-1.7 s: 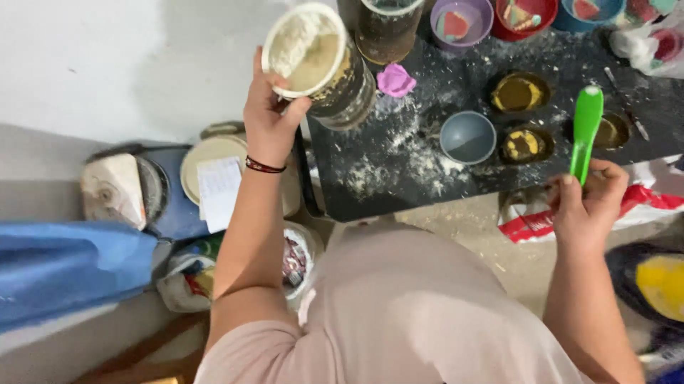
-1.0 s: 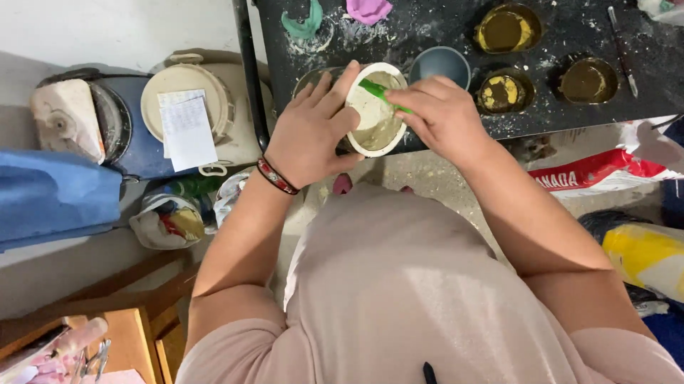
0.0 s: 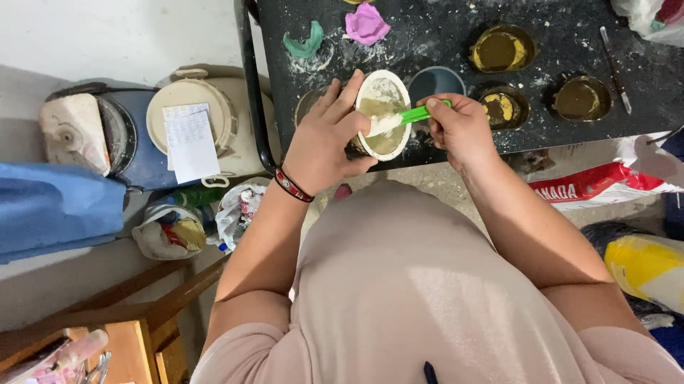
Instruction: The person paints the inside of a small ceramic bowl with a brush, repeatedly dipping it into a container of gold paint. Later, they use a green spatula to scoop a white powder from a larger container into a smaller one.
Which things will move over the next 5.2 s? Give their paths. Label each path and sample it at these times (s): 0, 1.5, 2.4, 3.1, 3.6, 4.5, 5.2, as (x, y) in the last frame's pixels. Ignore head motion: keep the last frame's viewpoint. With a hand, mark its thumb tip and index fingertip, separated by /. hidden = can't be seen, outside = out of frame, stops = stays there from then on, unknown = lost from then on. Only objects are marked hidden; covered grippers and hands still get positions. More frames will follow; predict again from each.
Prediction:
green plastic spatula: (409, 116) (391, 126) (481, 85) (452, 109) (391, 116) (412, 113) (460, 97)
right hand: (429, 101)/(421, 106) (402, 114)/(395, 114) (520, 72)/(510, 74) (459, 109)/(459, 99) (391, 123)/(382, 113) (436, 99)/(427, 103) (464, 101)/(461, 91)

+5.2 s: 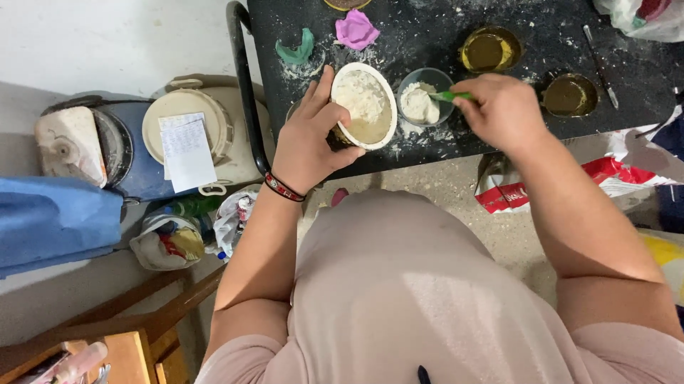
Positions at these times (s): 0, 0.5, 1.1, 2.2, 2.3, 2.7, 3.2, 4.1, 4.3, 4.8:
green plastic spatula: (451, 96) (465, 91) (375, 132) (477, 80) (466, 86) (458, 93) (423, 89) (391, 122) (421, 102) (452, 103)
left hand: (358, 148)/(341, 128) (365, 149)/(340, 132) (371, 158)/(357, 137) (363, 143)/(339, 123) (360, 143)/(338, 123) (360, 149)/(340, 128) (368, 149)/(345, 132) (371, 155)/(357, 134) (374, 151)/(358, 131) (362, 150)/(342, 130)
right hand: (455, 99)/(451, 90) (488, 82)/(482, 76) (384, 131)/(377, 126) (509, 69)/(497, 70) (486, 82)/(478, 82) (475, 95)/(470, 84) (454, 85)/(446, 75) (417, 107)/(411, 106) (458, 87)/(450, 85) (459, 106)/(457, 93)

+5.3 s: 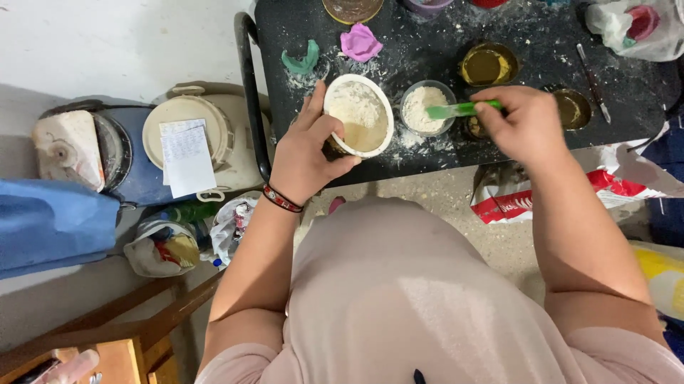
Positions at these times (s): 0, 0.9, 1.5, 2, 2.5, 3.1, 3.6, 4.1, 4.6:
tall white-rimmed powder canister: (348, 118) outside outside outside stops
green plastic spatula: (463, 110) (448, 123) (434, 128) stops
purple bowl with a denture model: (426, 3) (426, 3) (426, 3) outside (475, 48) (472, 77) (473, 72) (471, 71) (470, 54)
left hand: (355, 155)/(339, 136) (252, 26)/(224, 13) outside (345, 91)/(326, 57) (392, 111)/(391, 89) (386, 134)/(383, 109) (388, 144)/(385, 116) (388, 145)/(383, 119) (384, 146)/(381, 120)
right hand: (478, 105)/(474, 102) (449, 117)/(440, 126) (450, 50)/(460, 20) (430, 17)/(440, 11) (482, 87)/(494, 76) (482, 113)/(493, 104) (482, 111)/(492, 99) (480, 108)/(491, 97) (478, 89)/(492, 81)

